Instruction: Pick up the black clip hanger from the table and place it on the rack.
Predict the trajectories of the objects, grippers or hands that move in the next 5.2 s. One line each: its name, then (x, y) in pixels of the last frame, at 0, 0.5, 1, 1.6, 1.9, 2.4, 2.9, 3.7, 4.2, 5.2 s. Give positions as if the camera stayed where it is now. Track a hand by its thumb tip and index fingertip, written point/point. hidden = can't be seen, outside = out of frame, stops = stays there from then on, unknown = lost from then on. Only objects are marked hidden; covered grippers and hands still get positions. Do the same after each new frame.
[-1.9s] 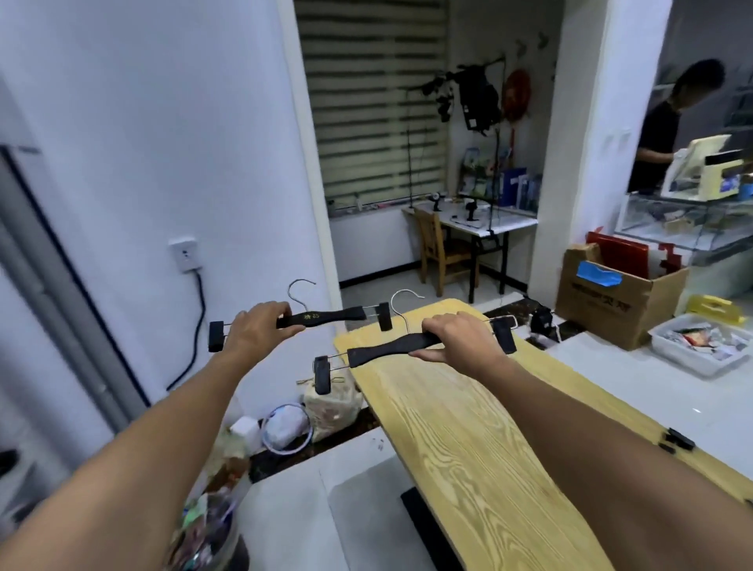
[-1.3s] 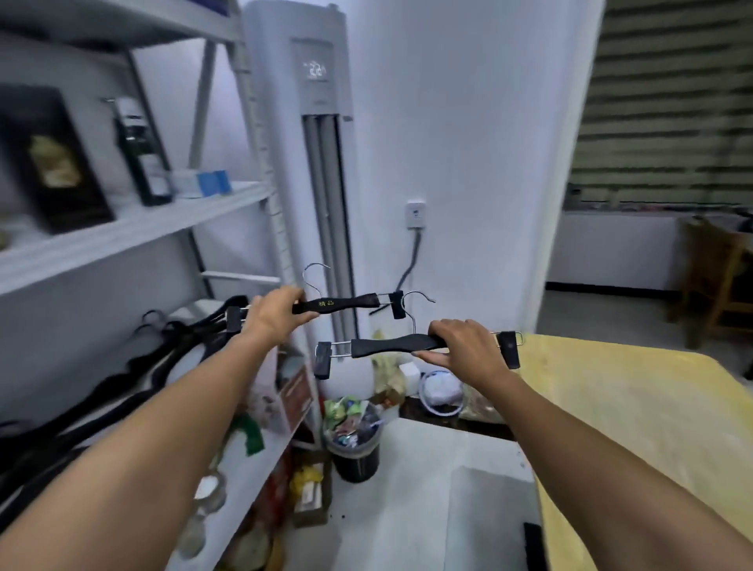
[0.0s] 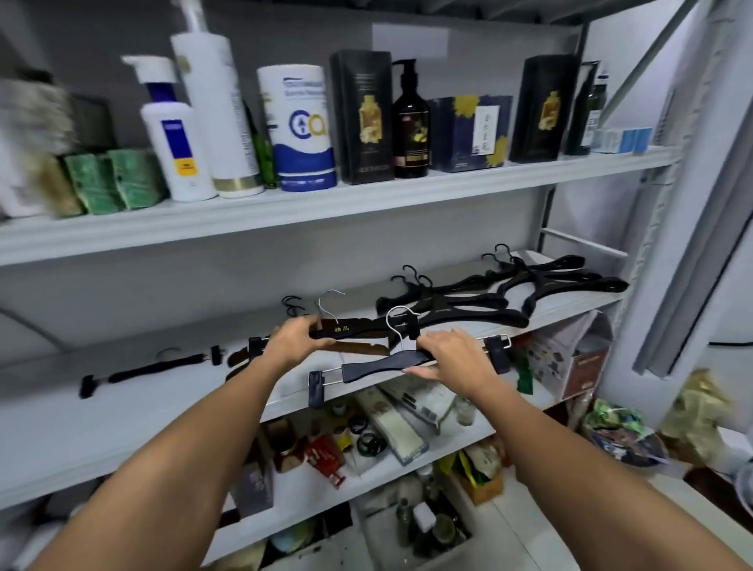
black clip hanger with gold lettering: (338, 327) (136, 384) (53, 389) (86, 338) (89, 342) (86, 351) (83, 355) (72, 352) stops
black clip hanger: (406, 359) (262, 389) (196, 390) (191, 355) (184, 356) (174, 363) (166, 372) (127, 390) (135, 387) (137, 378)
left hand: (335, 340)/(321, 333) (195, 377)/(174, 378) (122, 398)/(100, 402) (133, 374)/(117, 374) (139, 379)/(130, 377) (138, 387)/(127, 389) (140, 384)/(133, 379) (128, 397)/(126, 367) (132, 395)/(127, 371) (161, 329)/(170, 309)
right hand: (403, 365)/(423, 351) (271, 394)/(297, 374) (208, 394)/(231, 373) (202, 363)/(221, 349) (192, 366)/(212, 351) (185, 370)/(205, 359) (174, 381)/(197, 368) (141, 395)/(156, 379) (149, 387)/(170, 356) (204, 334)/(217, 317)

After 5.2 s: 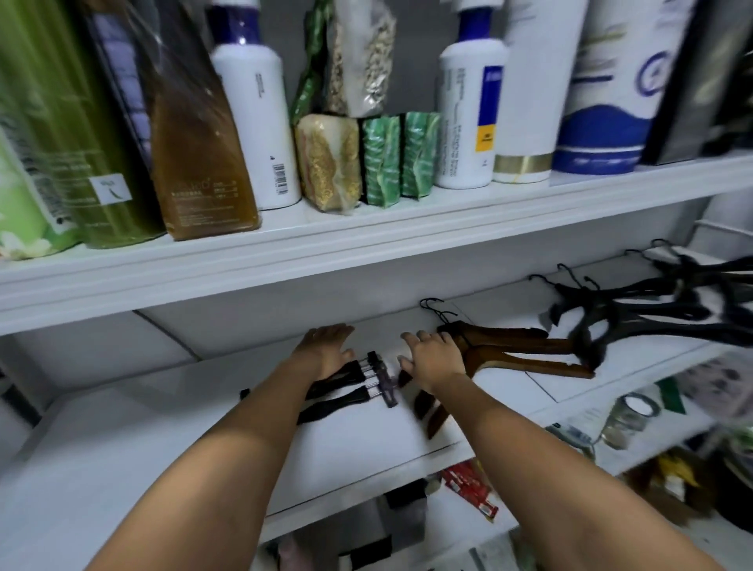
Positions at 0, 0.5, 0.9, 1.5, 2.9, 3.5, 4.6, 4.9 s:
left hand: (352, 347)/(351, 321) (488, 328)/(484, 303) (662, 341)/(661, 308) outside unknown
right hand: (400, 354)/(405, 331) (543, 348)/(546, 326) (733, 377)/(736, 345) outside unknown

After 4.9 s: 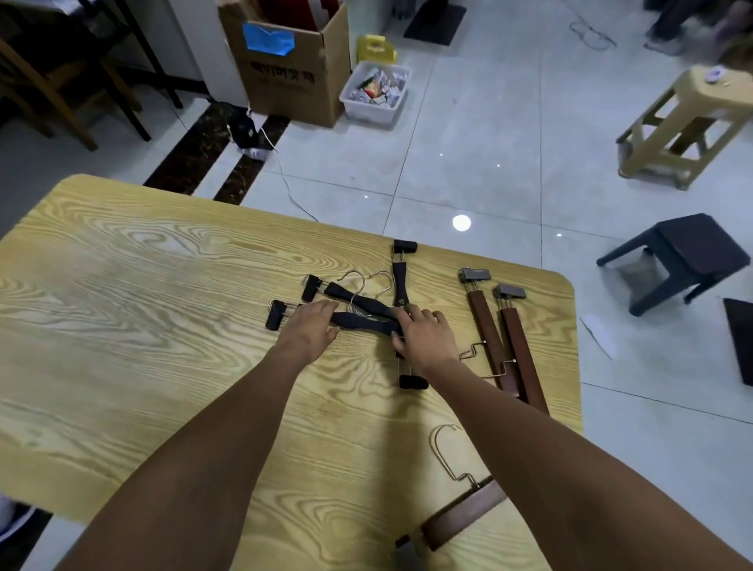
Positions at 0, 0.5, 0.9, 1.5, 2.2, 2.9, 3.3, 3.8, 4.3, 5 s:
black clip hanger: (347, 320) (345, 326) (337, 336) (320, 339) (314, 342) (225, 436) outside hidden hidden hidden
black clip hanger: (386, 312) (386, 312) (377, 308) (374, 310) (373, 285) (293, 290) (54, 489) hidden hidden hidden
left hand: (339, 324)/(335, 297) (336, 331)/(332, 313) (328, 337)/(326, 330) (321, 344)/(307, 335) (311, 347)/(298, 336) (222, 448)/(195, 435) outside unknown
right hand: (393, 328)/(394, 305) (389, 315)/(393, 294) (385, 315)/(388, 298) (390, 321)/(387, 304) (377, 291)/(382, 277) (302, 306)/(300, 276) (71, 512)/(50, 462) unknown

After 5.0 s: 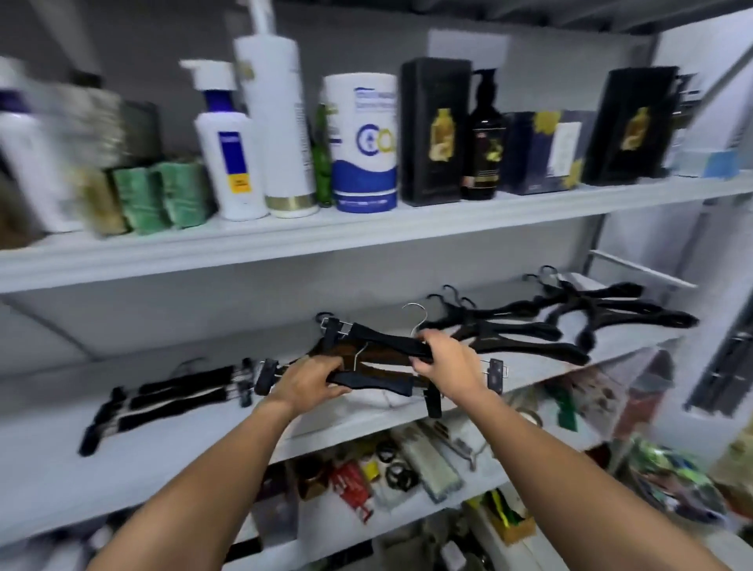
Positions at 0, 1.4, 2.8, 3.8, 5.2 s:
black clip hanger: (352, 379) (127, 439) (88, 470) (98, 466) (98, 466)
black clip hanger: (411, 347) (202, 372) (175, 381) (161, 364) (130, 369)
left hand: (351, 385)/(340, 375) (130, 447)/(120, 436) (84, 480)/(79, 470) (159, 373)/(167, 353) (154, 376)/(164, 370)
right hand: (409, 355)/(413, 337) (215, 380)/(227, 363) (187, 387)/(195, 374) (177, 367)/(179, 350) (178, 385)/(188, 370)

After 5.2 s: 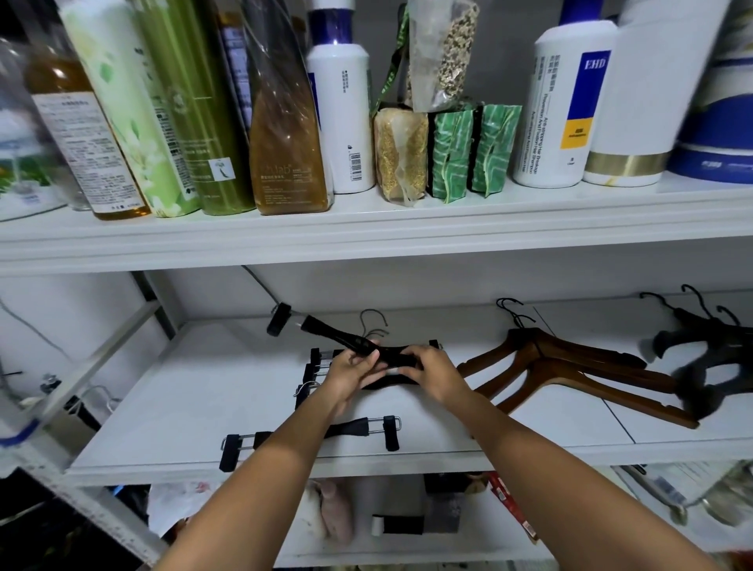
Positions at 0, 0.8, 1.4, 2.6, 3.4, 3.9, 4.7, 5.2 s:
black clip hanger: (320, 432) (320, 432) (320, 432) (308, 439) (316, 453) (328, 444) (366, 341) (365, 347)
black clip hanger: (364, 346) (376, 377) (372, 390) (375, 401) stops
left hand: (376, 355)/(380, 348) (340, 378)/(341, 353) (338, 395)/(339, 377) (287, 386)/(293, 382) (300, 404)/(306, 391) (321, 380)/(321, 375) (375, 348)/(368, 344) (362, 339)/(365, 331)
right hand: (397, 368)/(400, 351) (413, 382)/(412, 371) (404, 389)/(403, 366) (354, 436)/(355, 417) (362, 450)/(362, 432) (376, 432)/(374, 411) (418, 337)/(427, 311) (387, 386)/(394, 360)

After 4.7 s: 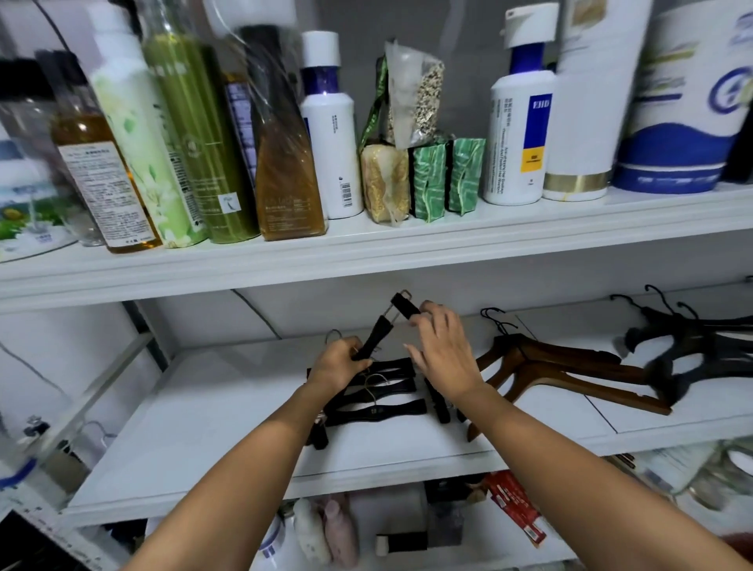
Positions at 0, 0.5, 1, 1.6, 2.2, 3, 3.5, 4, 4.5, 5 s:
black clip hanger with gold lettering: (372, 377) (372, 377) (372, 377) (372, 377) (369, 377) (369, 356) (369, 360) hidden hidden hidden
black clip hanger: (372, 392) (372, 392) (372, 392) (372, 392) (370, 391) (368, 367) (369, 366) hidden hidden hidden
black clip hanger: (362, 353) (361, 358) (341, 381) (370, 429) (372, 428) (368, 398) (378, 398) (378, 398) hidden hidden
black clip hanger: (375, 413) (375, 413) (375, 413) (375, 413) (372, 409) (369, 378) (381, 380) (381, 380) hidden hidden
black clip hanger: (379, 365) (379, 365) (379, 365) (379, 365) (369, 366) (367, 345) (361, 350) (361, 350) hidden hidden
left hand: (370, 360)/(363, 357) (357, 352)/(360, 344) (318, 381)/(314, 395) (356, 438)/(348, 404) (361, 433)/(353, 399) (359, 404)/(353, 376) (362, 375)/(361, 349) (455, 349)/(461, 317) (727, 356)/(739, 309) outside
right hand: (410, 346)/(417, 321) (384, 396)/(388, 372) (374, 389)/(371, 382) (401, 428)/(396, 418) (384, 429)/(400, 389) (381, 403)/(395, 369) (390, 380)/(400, 353) (482, 358)/(485, 328) outside outside

